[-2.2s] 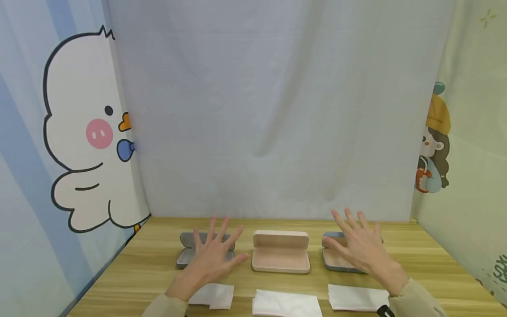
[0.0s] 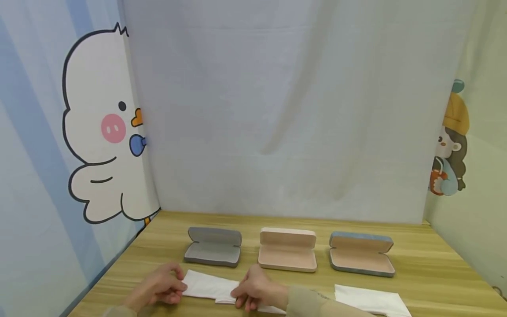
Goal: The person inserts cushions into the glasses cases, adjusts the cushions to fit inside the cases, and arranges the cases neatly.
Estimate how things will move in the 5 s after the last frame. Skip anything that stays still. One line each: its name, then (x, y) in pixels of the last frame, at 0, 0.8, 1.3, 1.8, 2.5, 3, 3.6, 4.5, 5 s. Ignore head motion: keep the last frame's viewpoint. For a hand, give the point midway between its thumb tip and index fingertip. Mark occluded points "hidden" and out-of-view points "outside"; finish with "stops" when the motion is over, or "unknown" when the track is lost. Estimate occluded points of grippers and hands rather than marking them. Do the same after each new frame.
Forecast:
white folded cloth cushion: (212, 287) (213, 273) (212, 252) stops
left hand: (186, 278) (191, 264) (192, 245) (192, 244) (191, 246) (191, 245) (191, 249) (189, 240) (190, 240)
right hand: (232, 290) (235, 270) (233, 251) (231, 248) (232, 252) (231, 254) (231, 255) (232, 247) (231, 250)

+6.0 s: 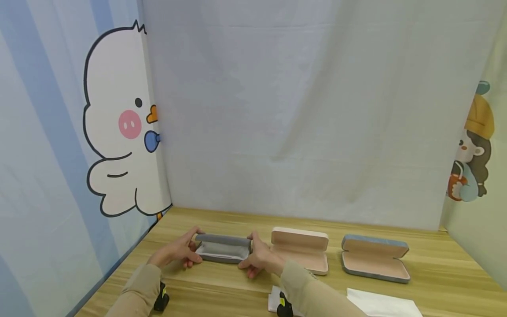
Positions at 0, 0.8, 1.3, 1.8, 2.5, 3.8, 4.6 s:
white folded cloth cushion: (287, 303) (287, 303) (287, 303) (287, 303) (287, 303) (287, 303) (312, 307)
left hand: (204, 242) (204, 241) (204, 241) (216, 233) (245, 245) (264, 280) (268, 291)
right hand: (240, 247) (240, 248) (239, 245) (245, 228) (278, 234) (321, 277) (327, 301)

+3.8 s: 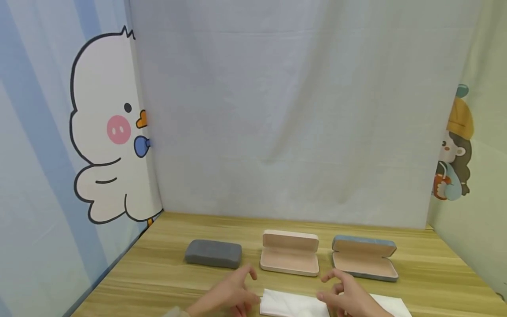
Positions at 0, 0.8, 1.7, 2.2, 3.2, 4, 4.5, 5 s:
white folded cloth cushion: (294, 305) (294, 304) (294, 305) (293, 299) (292, 287) (291, 275) (289, 267) (289, 261)
left hand: (255, 283) (259, 294) (261, 300) (261, 290) (260, 280) (262, 270) (260, 263) (262, 257)
right hand: (312, 279) (318, 302) (316, 302) (317, 297) (313, 288) (311, 274) (308, 266) (306, 259)

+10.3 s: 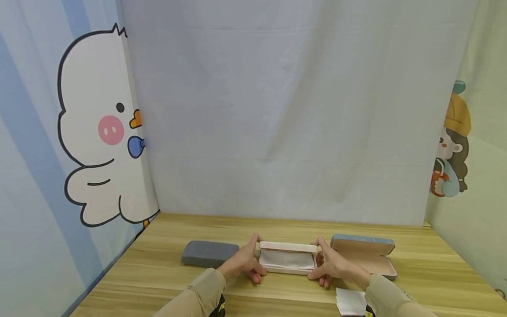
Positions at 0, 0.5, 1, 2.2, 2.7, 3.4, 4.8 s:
white folded cloth cushion: (353, 302) (353, 302) (353, 302) (353, 302) (353, 302) (353, 302) (377, 308)
left hand: (262, 254) (262, 253) (262, 253) (261, 250) (277, 252) (305, 276) (331, 295)
right hand: (303, 253) (303, 253) (302, 253) (303, 250) (311, 248) (339, 260) (391, 295)

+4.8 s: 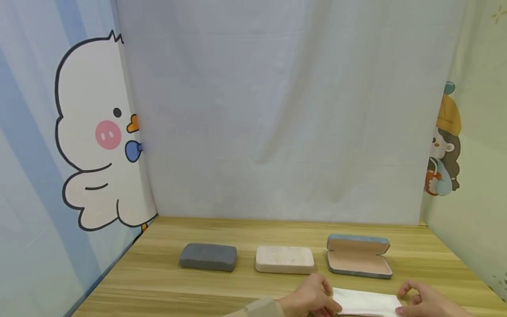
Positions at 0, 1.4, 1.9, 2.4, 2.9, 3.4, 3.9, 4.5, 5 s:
white folded cloth cushion: (367, 303) (369, 301) (374, 295) (374, 289) (374, 285) (373, 286) (373, 284) (373, 282) (371, 278)
left hand: (328, 294) (333, 303) (338, 295) (339, 287) (339, 281) (337, 275) (336, 274) (338, 277) (335, 272)

